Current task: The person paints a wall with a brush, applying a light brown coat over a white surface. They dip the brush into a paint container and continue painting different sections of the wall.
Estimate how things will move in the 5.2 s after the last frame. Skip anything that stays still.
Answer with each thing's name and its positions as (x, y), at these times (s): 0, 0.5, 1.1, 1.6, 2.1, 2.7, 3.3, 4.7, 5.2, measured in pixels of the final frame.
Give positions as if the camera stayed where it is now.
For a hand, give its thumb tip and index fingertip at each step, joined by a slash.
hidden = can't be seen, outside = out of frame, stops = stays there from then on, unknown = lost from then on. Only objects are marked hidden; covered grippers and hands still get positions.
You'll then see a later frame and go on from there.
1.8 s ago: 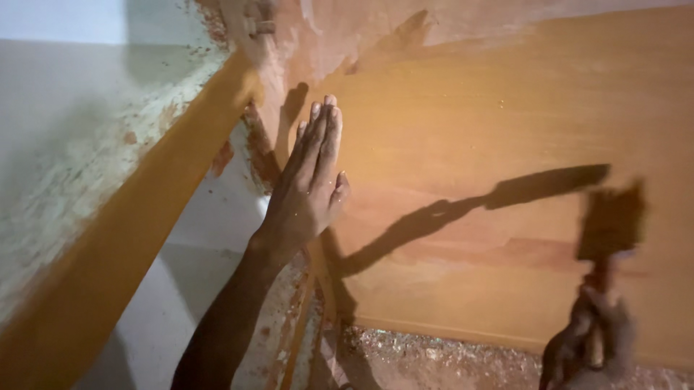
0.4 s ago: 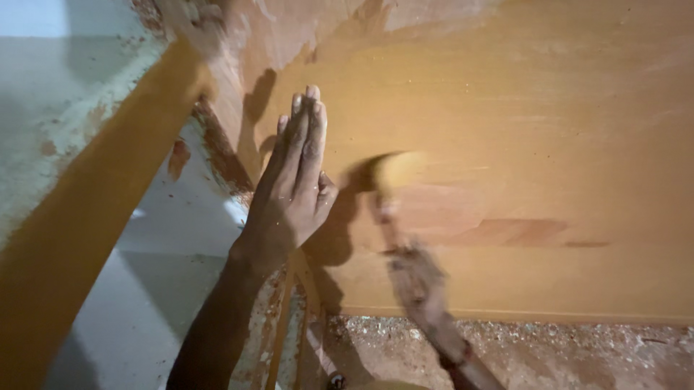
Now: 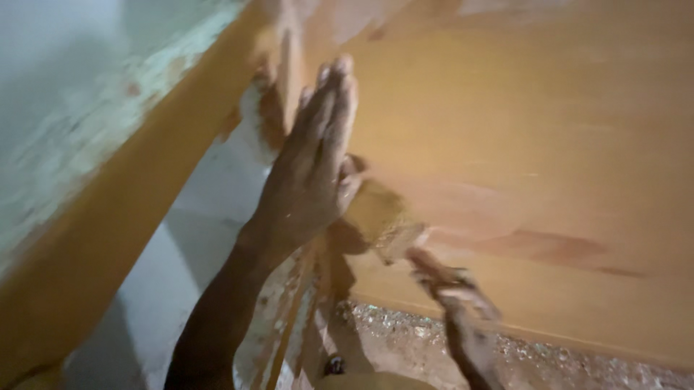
wide paintbrush with wooden handle: (399, 241) (458, 250) (432, 275) (371, 190) (360, 234) (347, 220) (478, 233) (427, 207) (612, 224)
left hand: (337, 151)/(341, 92) (341, 163)/(350, 95) (310, 167)/(319, 109) (290, 164)/(298, 98) (318, 164)/(324, 97) (352, 147)/(360, 80) (353, 137)/(364, 77) (369, 144)/(393, 86) (379, 149)/(407, 87)
right hand: (466, 306)/(437, 294) (521, 320)/(514, 294) (437, 321)/(432, 301) (381, 240)/(392, 215) (373, 268)/(372, 235) (368, 243)/(360, 218) (472, 272)/(476, 254) (440, 269)/(449, 237) (612, 277)/(614, 241)

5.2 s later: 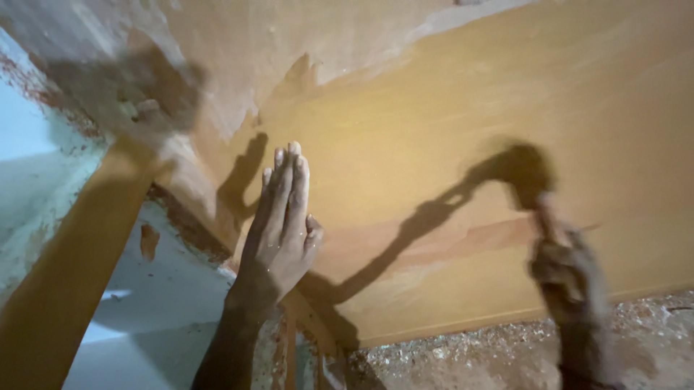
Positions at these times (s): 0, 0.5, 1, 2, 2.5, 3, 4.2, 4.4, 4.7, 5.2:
wide paintbrush with wooden handle: (537, 202) (404, 220) (575, 142) (536, 129) outside (481, 210) (506, 247) (604, 253) (541, 238) (482, 254)
left hand: (300, 216)/(296, 159) (320, 214)/(324, 168) (334, 209)/(317, 155) (429, 248)/(383, 158) (455, 235)/(426, 149) (486, 237)/(450, 159) (448, 225)/(427, 163) (458, 224)/(438, 164) (505, 234)/(481, 176) (523, 238)/(496, 183)
right hand: (556, 250)/(545, 215) (450, 281)/(447, 247) (604, 198)/(598, 171) (600, 202)/(588, 182) outside (529, 261)/(513, 232) (529, 291)/(525, 267) (601, 300)/(609, 271) (527, 281)/(538, 266) (507, 294)/(500, 275)

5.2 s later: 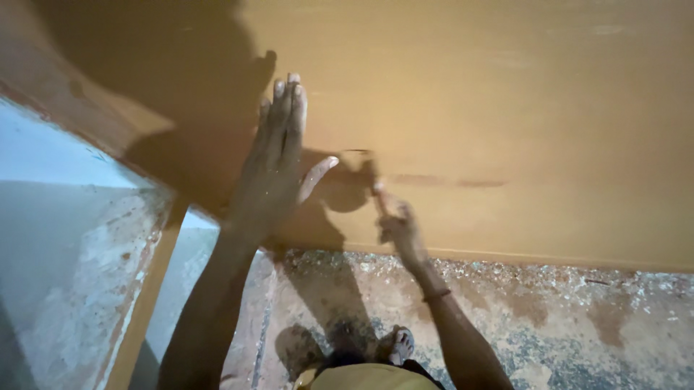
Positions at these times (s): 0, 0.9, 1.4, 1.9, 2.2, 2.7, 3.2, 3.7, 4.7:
wide paintbrush with wooden handle: (374, 182) (283, 209) (396, 202) (263, 183) (372, 169) (255, 188) (399, 156) (389, 167) (416, 195)
left hand: (336, 162)/(297, 92) (260, 149)/(203, 79) (242, 155)/(188, 90) (217, 141)/(136, 82) (214, 143)/(138, 82) (203, 140)/(110, 79) (243, 142)/(175, 74) (298, 156)/(253, 72) (407, 164)/(400, 97)
right hand: (382, 223)/(386, 206) (297, 232)/(302, 206) (361, 222)/(386, 215) (280, 205)/(280, 185) (361, 214)/(372, 194) (259, 209)/(262, 193) (396, 201)/(405, 164) (388, 214)/(395, 204) (420, 224)/(423, 203)

